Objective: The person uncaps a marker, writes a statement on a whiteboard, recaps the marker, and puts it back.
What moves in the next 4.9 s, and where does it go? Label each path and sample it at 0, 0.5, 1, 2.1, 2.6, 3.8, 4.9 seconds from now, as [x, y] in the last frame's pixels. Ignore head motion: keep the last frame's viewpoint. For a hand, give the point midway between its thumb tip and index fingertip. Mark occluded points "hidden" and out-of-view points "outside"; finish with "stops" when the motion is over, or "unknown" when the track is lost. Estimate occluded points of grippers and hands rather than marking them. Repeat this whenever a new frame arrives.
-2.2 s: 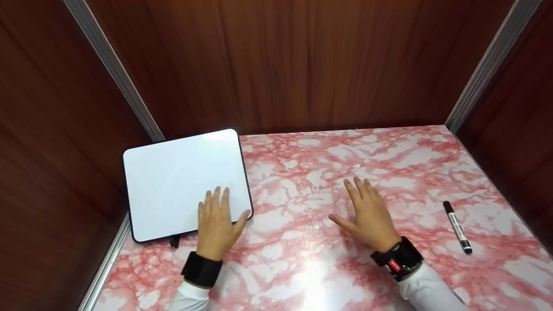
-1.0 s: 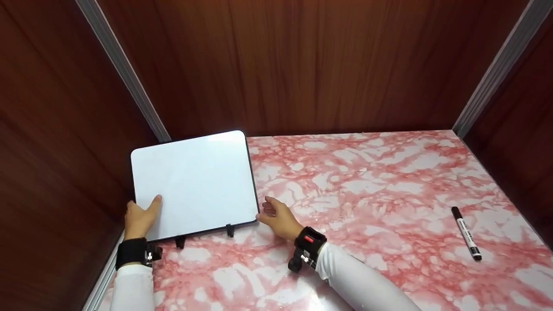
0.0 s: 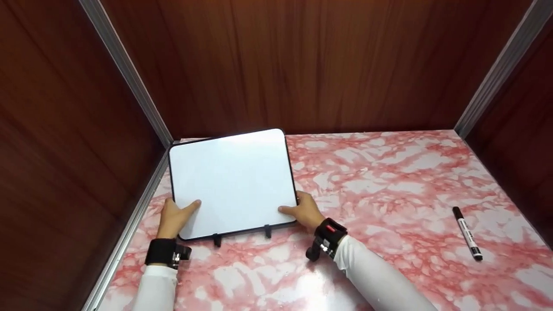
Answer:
black-framed whiteboard: [232, 184] [266, 179] [301, 180] [337, 201] [339, 206] stops
left hand: [192, 198] [223, 194] [256, 194] [286, 212] [286, 216] stops
right hand: [285, 200] [319, 197] [354, 200] [392, 231] [394, 236] [458, 206] [468, 228]

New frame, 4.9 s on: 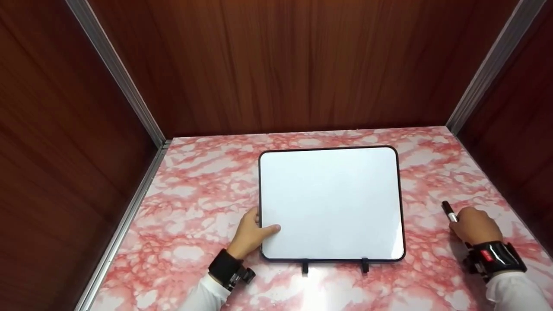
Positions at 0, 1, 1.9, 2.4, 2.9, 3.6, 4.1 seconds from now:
white marker with black end: [457, 226] [425, 188] [349, 232] [341, 240] [340, 243] [338, 245] [355, 235]
black marker cap: [447, 207] [412, 169] [324, 227] [322, 236] [321, 241] [319, 243] [288, 226]
left hand: [278, 215] [267, 199] [322, 222] [325, 234] [321, 240] [320, 241] [291, 225]
right hand: [459, 224] [425, 184] [344, 228] [338, 238] [335, 243] [333, 245] [355, 236]

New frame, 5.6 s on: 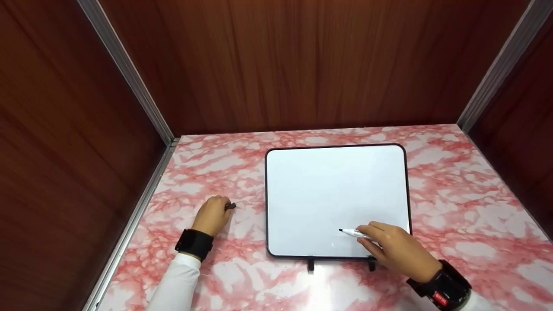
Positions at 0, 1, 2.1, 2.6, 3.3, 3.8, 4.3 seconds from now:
white marker with black end: [361, 235] [358, 230] [343, 226] [338, 221] [329, 228] [314, 225] [303, 209]
left hand: [236, 206] [238, 202] [286, 214] stops
right hand: [360, 235] [356, 230] [344, 222] [337, 227] [318, 226] [304, 215] [290, 201]

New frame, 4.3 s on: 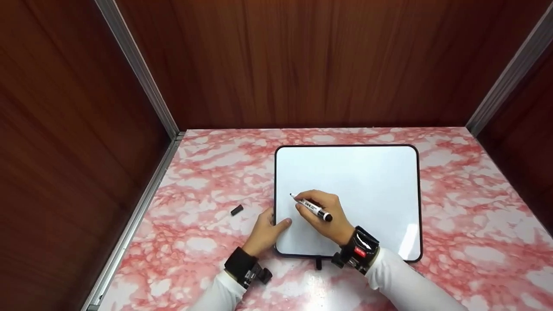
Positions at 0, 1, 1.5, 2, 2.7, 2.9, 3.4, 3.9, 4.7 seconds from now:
white marker with black end: [313, 208] [301, 194] [300, 190] [299, 191] [301, 202] [301, 208] [301, 210] [301, 200] [310, 199]
right hand: [300, 200] [295, 187] [295, 183] [295, 183] [296, 196] [296, 202] [296, 205] [296, 193] [305, 193]

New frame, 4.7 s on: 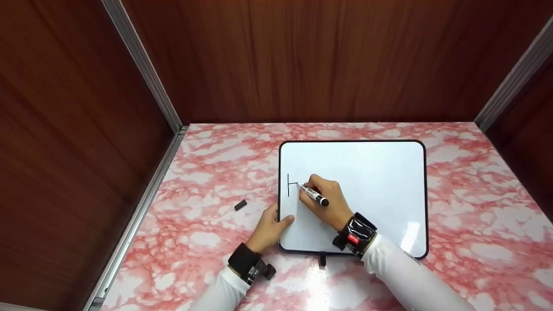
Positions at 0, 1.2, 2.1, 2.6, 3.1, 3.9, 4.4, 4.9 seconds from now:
white marker with black end: [314, 195] [316, 188] [316, 192] [315, 200] [316, 207] [320, 200] [323, 200] [327, 197]
right hand: [310, 188] [309, 180] [310, 185] [311, 193] [311, 201] [314, 193] [318, 193] [321, 190]

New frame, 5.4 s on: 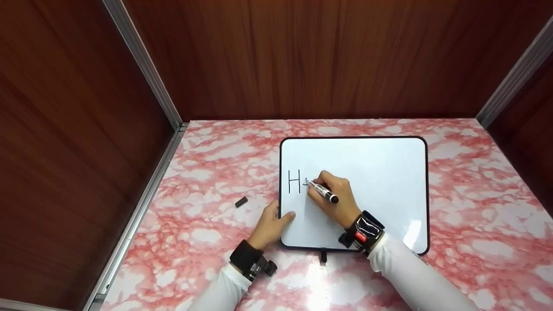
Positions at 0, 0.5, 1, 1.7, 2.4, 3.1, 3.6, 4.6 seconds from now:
white marker with black end: [323, 191] [320, 197] [324, 203] [331, 202] [335, 184] [333, 184] [333, 190] [337, 200]
right hand: [319, 184] [315, 190] [319, 197] [325, 196] [330, 177] [327, 176] [328, 184] [332, 195]

